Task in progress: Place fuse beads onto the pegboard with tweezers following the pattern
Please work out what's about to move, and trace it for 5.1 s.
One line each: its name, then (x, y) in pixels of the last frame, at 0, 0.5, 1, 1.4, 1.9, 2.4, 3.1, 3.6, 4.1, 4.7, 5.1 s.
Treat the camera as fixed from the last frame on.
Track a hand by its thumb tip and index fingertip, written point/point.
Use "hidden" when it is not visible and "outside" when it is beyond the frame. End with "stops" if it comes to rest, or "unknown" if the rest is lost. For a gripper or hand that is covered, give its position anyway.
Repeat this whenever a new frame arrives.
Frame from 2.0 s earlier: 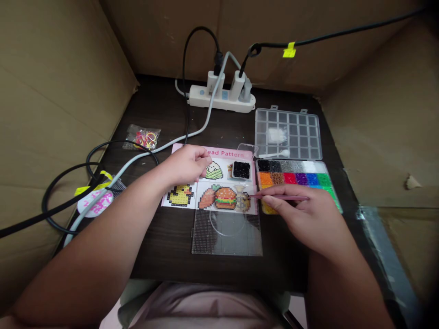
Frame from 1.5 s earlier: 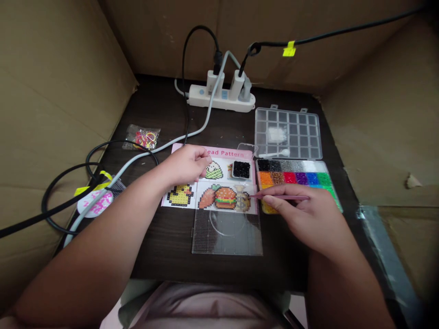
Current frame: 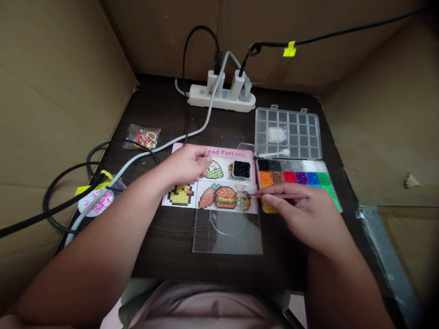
pink tweezers: (280, 196) (283, 194) (282, 194) (285, 189) (272, 179) (271, 179) (274, 179) (287, 184) (287, 187) (282, 194) (280, 195)
right hand: (262, 194)/(258, 194) (266, 192)/(264, 192) (265, 193)/(262, 193) (269, 187)/(267, 185) (261, 175)/(258, 171) (258, 175)/(254, 172) (260, 174)/(256, 172) (272, 180)/(269, 178) (271, 183)/(271, 182) (266, 193)/(264, 192) (264, 194)/(261, 193)

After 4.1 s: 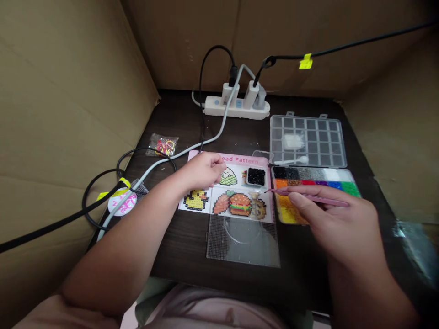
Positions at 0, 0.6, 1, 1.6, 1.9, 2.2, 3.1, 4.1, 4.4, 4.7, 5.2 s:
pink tweezers: (307, 196) (301, 204) (299, 205) (298, 205) (300, 204) (305, 201) (296, 206) (307, 199) (316, 197) stops
right hand: (289, 192)/(289, 190) (284, 201)/(281, 201) (281, 203)/(278, 202) (280, 203)/(276, 202) (282, 201)/(280, 200) (286, 198)/(284, 196) (279, 204)/(274, 202) (290, 195)/(288, 191) (296, 192)/(297, 184) stops

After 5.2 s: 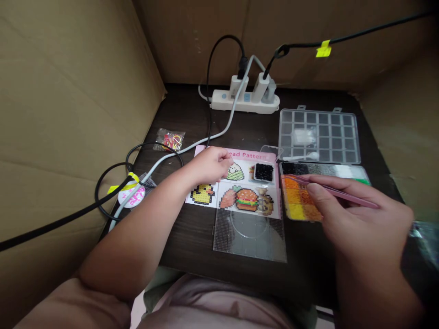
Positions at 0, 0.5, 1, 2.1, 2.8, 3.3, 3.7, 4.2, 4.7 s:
pink tweezers: (329, 191) (325, 189) (305, 185) (301, 183) (301, 184) (303, 182) (299, 180) (299, 180) (306, 180)
right hand: (308, 185)/(308, 177) (304, 183)/(304, 176) (290, 181)/(287, 176) (287, 179)/(284, 174) (287, 178)/(282, 176) (288, 178)/(284, 174) (286, 175)/(282, 171) (284, 175)/(280, 171) (291, 174)/(287, 172)

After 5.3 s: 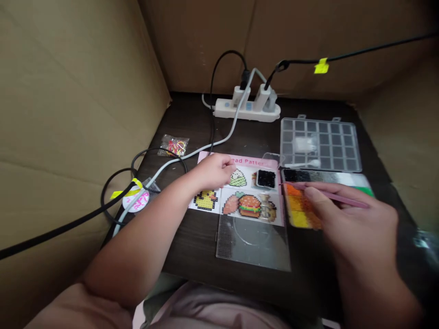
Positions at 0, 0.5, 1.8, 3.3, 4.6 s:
pink tweezers: (327, 195) (326, 203) (312, 211) stops
right hand: (304, 186)/(305, 183) (306, 197)/(307, 196) (292, 208)/(288, 207) (292, 209)/(286, 208) (296, 207)/(292, 206)

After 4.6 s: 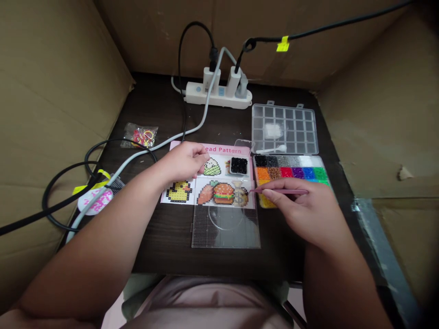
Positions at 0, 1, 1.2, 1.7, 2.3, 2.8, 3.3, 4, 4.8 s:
pink tweezers: (279, 191) (264, 174) (264, 173) (262, 174) (275, 173) (286, 183) (284, 190) (277, 193) (275, 193)
right hand: (264, 190)/(261, 190) (253, 171)/(249, 167) (252, 171)/(248, 168) (251, 170)/(247, 168) (262, 170)/(259, 168) (269, 179)/(271, 176) (269, 189)/(267, 187) (261, 193)/(259, 194) (260, 194)/(257, 193)

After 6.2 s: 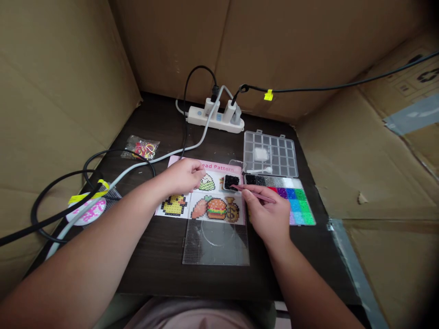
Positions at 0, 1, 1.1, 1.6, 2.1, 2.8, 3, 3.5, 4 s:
pink tweezers: (254, 193) (257, 193) (259, 193) (268, 207) (266, 210) stops
right hand: (244, 190)/(242, 187) (246, 189)/(244, 187) (248, 189)/(246, 188) (255, 204)/(253, 204) (252, 207)/(250, 208) stops

